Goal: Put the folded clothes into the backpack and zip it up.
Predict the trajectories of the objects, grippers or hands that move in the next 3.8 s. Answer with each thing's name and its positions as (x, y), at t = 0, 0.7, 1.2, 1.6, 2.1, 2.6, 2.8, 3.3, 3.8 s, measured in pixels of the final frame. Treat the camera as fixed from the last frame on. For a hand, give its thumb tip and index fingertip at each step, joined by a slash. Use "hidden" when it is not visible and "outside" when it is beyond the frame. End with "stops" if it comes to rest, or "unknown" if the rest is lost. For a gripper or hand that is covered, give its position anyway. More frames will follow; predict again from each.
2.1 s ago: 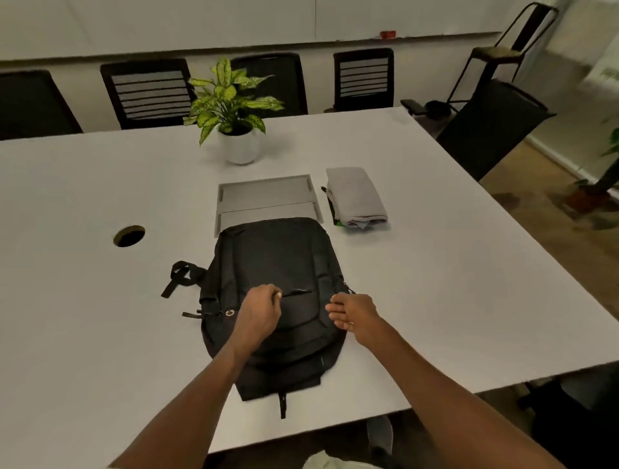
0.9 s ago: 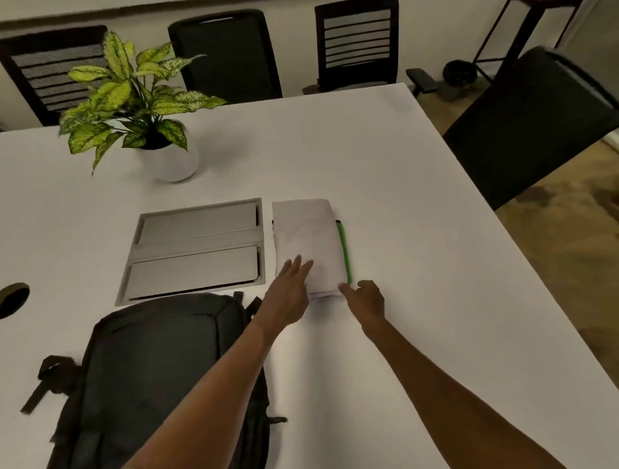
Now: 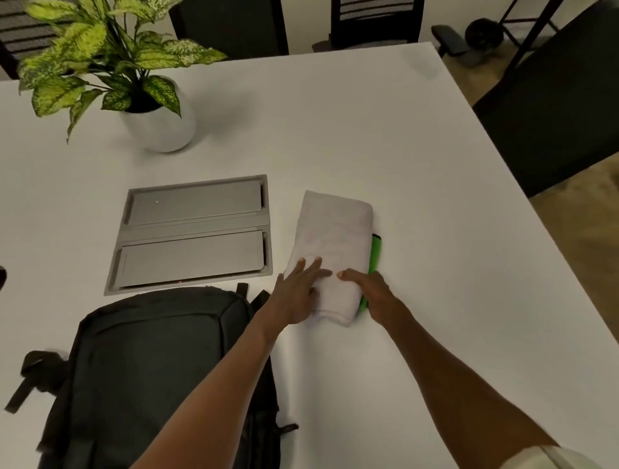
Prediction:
stack of folded white and green clothes: (333, 255) (403, 416) outside outside outside outside outside outside outside
black backpack: (164, 396) (164, 396) (164, 396) (164, 396) (164, 396) (179, 402) (178, 402) (170, 420) (161, 392)
left hand: (310, 290)/(327, 269) (370, 379)/(366, 350) outside/(321, 391) outside outside outside outside outside outside
right hand: (336, 276)/(344, 271) (390, 394)/(393, 347) (402, 455)/(368, 410) outside outside outside outside outside outside

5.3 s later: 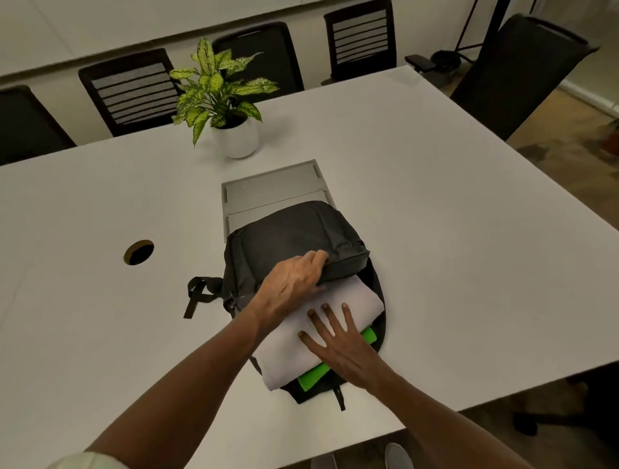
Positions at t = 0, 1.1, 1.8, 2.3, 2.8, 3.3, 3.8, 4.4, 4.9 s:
stack of folded white and green clothes: (317, 331) (339, 295) hidden hidden hidden hidden hidden hidden hidden
black backpack: (300, 285) (304, 285) (304, 292) (306, 293) stops
left hand: (329, 283)/(323, 261) (319, 279)/(333, 262) (326, 325)/(329, 291) (269, 331)/(259, 332) (262, 342)/(269, 336) (255, 350)/(255, 342) (301, 330)/(291, 300) (227, 338)/(226, 323) (229, 331)/(233, 336)
right hand: (334, 375)/(309, 328) (303, 319)/(305, 304) (329, 351)/(327, 333) (379, 293)/(373, 309) (373, 310)/(367, 297) (383, 305)/(387, 295) (324, 326)/(321, 286) (284, 331)/(272, 292) (286, 332)/(273, 295)

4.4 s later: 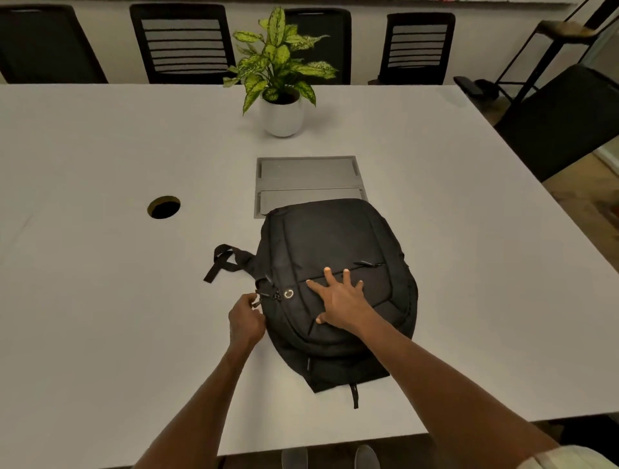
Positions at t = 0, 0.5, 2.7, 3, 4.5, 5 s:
black backpack: (337, 288) (333, 286) (340, 289) (341, 288) (352, 291) (345, 288)
left hand: (256, 312)/(255, 297) (257, 305)/(259, 311) unknown
right hand: (316, 318)/(309, 278) (316, 319)/(308, 280) (321, 378)/(331, 386) (366, 376)/(372, 386) (439, 325)/(435, 325) (439, 278)/(439, 282)

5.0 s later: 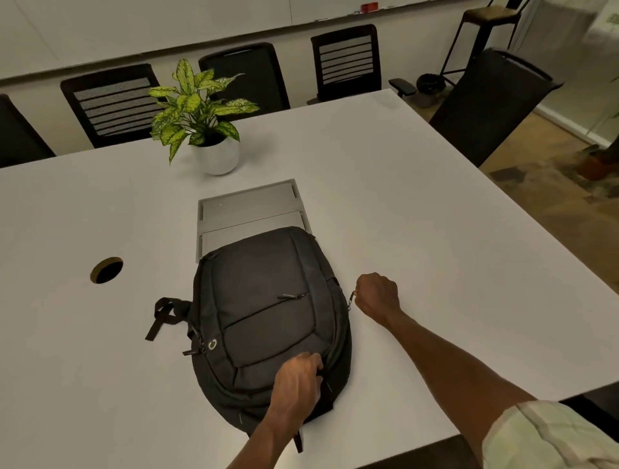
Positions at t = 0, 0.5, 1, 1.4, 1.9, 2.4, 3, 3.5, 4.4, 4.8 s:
black backpack: (270, 324) (271, 323) (268, 328) (267, 332) (269, 338) (276, 325) (281, 320) (263, 329) stops
left hand: (319, 371)/(320, 364) (317, 375)/(317, 369) (274, 354)/(260, 338) (265, 362)/(230, 335) (226, 358)/(208, 364) (227, 329)/(222, 325) (230, 323)/(229, 324) (209, 332)/(211, 335) (228, 349)/(197, 330) (232, 352)/(194, 326)
right hand: (365, 293)/(366, 297) (358, 281)/(358, 289) (314, 318)/(337, 292) (309, 361)/(331, 309) (318, 341)/(344, 309) (319, 312)/(330, 292) (318, 311)/(327, 296) (300, 320)/(311, 303) (308, 327)/(325, 286) (313, 337)/(324, 290)

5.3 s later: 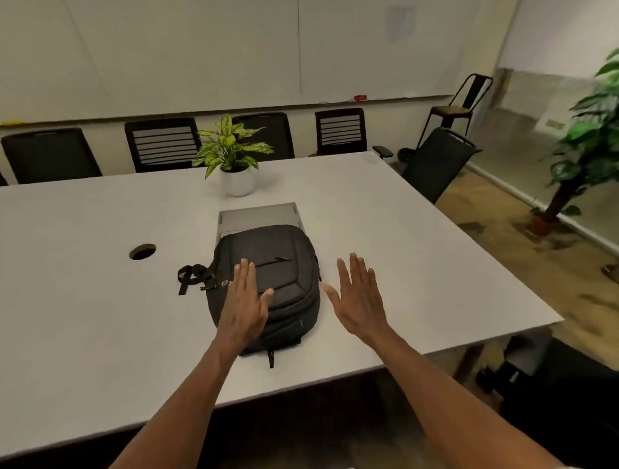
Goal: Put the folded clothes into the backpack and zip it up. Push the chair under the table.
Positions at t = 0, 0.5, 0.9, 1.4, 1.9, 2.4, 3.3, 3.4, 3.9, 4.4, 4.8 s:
left hand: (268, 289)/(249, 264) (330, 305)/(313, 271) (435, 321)/(415, 279) (611, 365)/(577, 308) outside outside outside outside outside outside outside
right hand: (328, 285)/(343, 259) (396, 316)/(419, 285) (519, 351)/(544, 321) outside outside outside outside outside outside outside outside

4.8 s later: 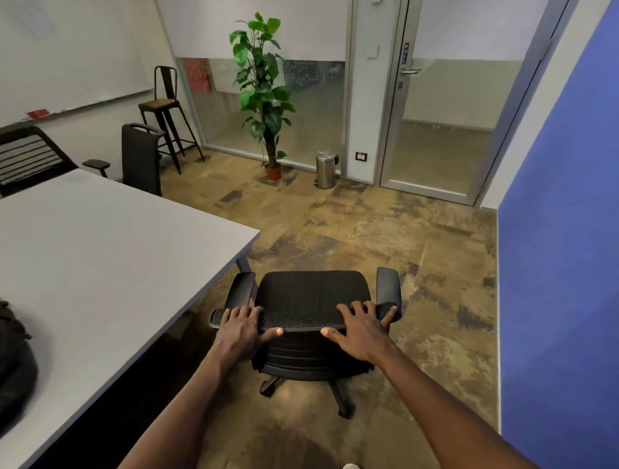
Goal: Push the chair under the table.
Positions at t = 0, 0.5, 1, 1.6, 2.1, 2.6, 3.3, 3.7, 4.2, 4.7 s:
left hand: (282, 326)/(261, 309) (257, 376)/(229, 354) (225, 401)/(194, 385) (174, 441)/(137, 433) outside outside outside outside outside outside
right hand: (324, 326)/(340, 305) (304, 362)/(319, 327) (275, 373)/(288, 333) (228, 389)/(235, 346) (180, 408)/(186, 362) (151, 404)/(147, 372) (118, 398)/(100, 380) (96, 404)/(78, 385) (69, 401)/(55, 381) (57, 407)/(46, 383)

